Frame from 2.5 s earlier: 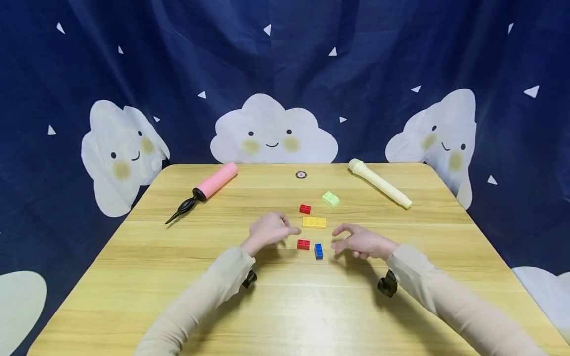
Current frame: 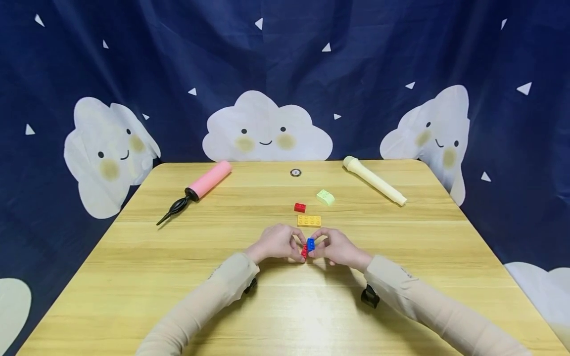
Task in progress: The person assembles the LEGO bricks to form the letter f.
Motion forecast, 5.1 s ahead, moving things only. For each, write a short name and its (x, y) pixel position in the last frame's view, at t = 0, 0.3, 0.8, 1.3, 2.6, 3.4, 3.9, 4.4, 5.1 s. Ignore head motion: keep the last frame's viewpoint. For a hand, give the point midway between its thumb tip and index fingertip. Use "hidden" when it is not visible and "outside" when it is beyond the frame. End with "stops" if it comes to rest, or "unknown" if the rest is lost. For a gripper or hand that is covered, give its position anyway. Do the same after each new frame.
yellow LEGO plate: (309, 221) (309, 221) (309, 221) (309, 221) (309, 221) (309, 221) (310, 221) (314, 219) (306, 237)
right hand: (309, 249) (307, 250) (303, 249) (301, 251) (316, 222) (312, 224) (313, 222) (317, 224) (310, 241)

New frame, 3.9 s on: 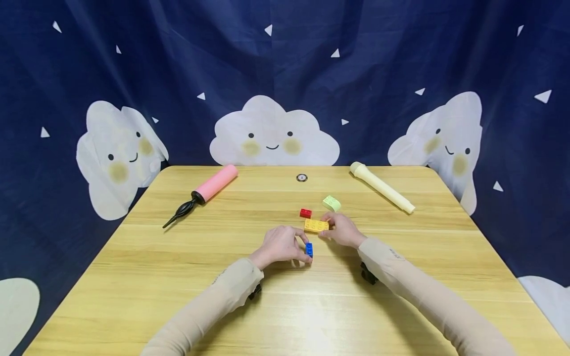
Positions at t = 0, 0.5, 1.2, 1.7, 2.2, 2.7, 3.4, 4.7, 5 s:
yellow LEGO plate: (316, 226) (320, 225) (312, 243) stops
right hand: (319, 228) (323, 230) (316, 247) stops

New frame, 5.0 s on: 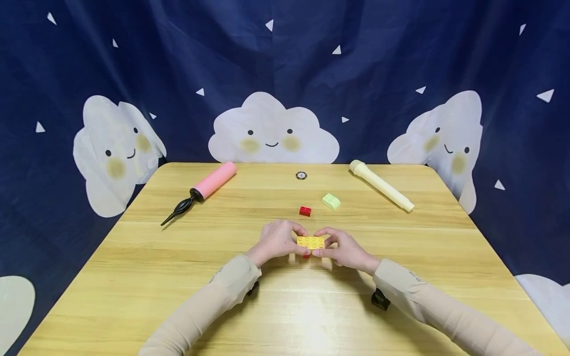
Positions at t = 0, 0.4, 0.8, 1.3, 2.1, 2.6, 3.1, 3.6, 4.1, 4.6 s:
red LEGO brick: (305, 211) (305, 211) (305, 211) (304, 212) (302, 219) (304, 219) (313, 216) (308, 238) stops
right hand: (313, 244) (320, 220) (311, 210) (302, 214) (303, 221) (302, 222) (312, 221) (307, 243) stops

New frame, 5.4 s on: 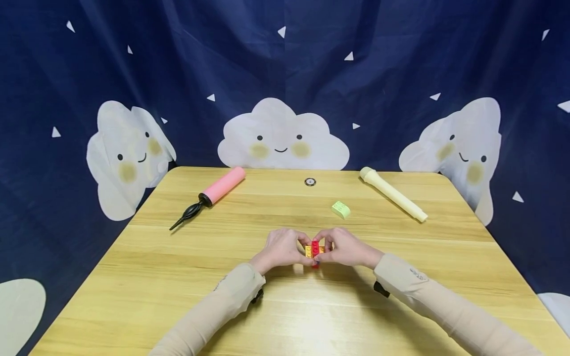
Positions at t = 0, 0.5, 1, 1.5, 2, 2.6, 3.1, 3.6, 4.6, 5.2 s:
light green curved LEGO brick: (340, 209) (340, 209) (340, 209) (340, 209) (340, 209) (340, 209) (340, 209) (340, 209) (340, 209) (337, 220)
right hand: (313, 254) (313, 253) (314, 254) (313, 255) (313, 254) (325, 256) (325, 258) (330, 249) (342, 213) (340, 223)

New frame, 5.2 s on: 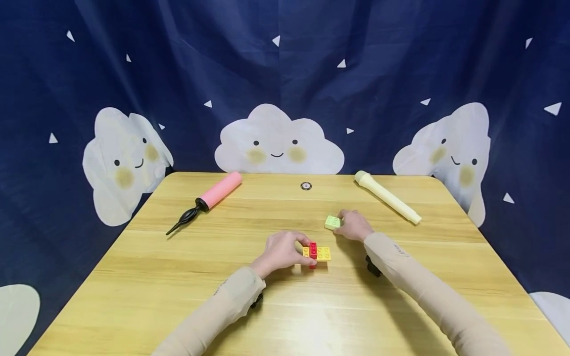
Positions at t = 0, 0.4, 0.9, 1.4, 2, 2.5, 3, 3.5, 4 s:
light green curved LEGO brick: (332, 222) (328, 227) (323, 237) (319, 242) stops
right hand: (335, 226) (330, 231) (323, 241) (319, 247) stops

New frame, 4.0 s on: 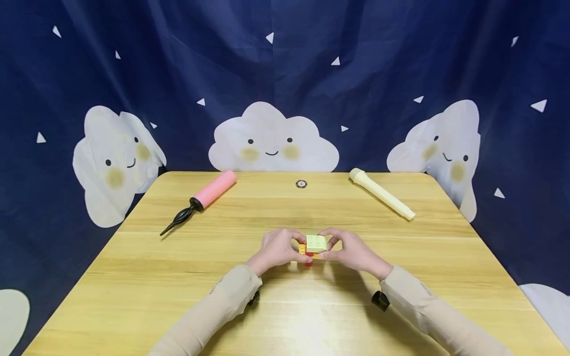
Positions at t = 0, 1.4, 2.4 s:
red LEGO brick: (308, 265) (308, 261) (310, 250)
blue LEGO brick: hidden (309, 256) (310, 239)
yellow LEGO plate: (304, 250) (312, 251) (313, 234)
red LEGO brick: (309, 254) (310, 249) (310, 229)
light green curved LEGO brick: (315, 243) (317, 239) (316, 224)
left hand: (308, 254) (302, 249) (303, 237)

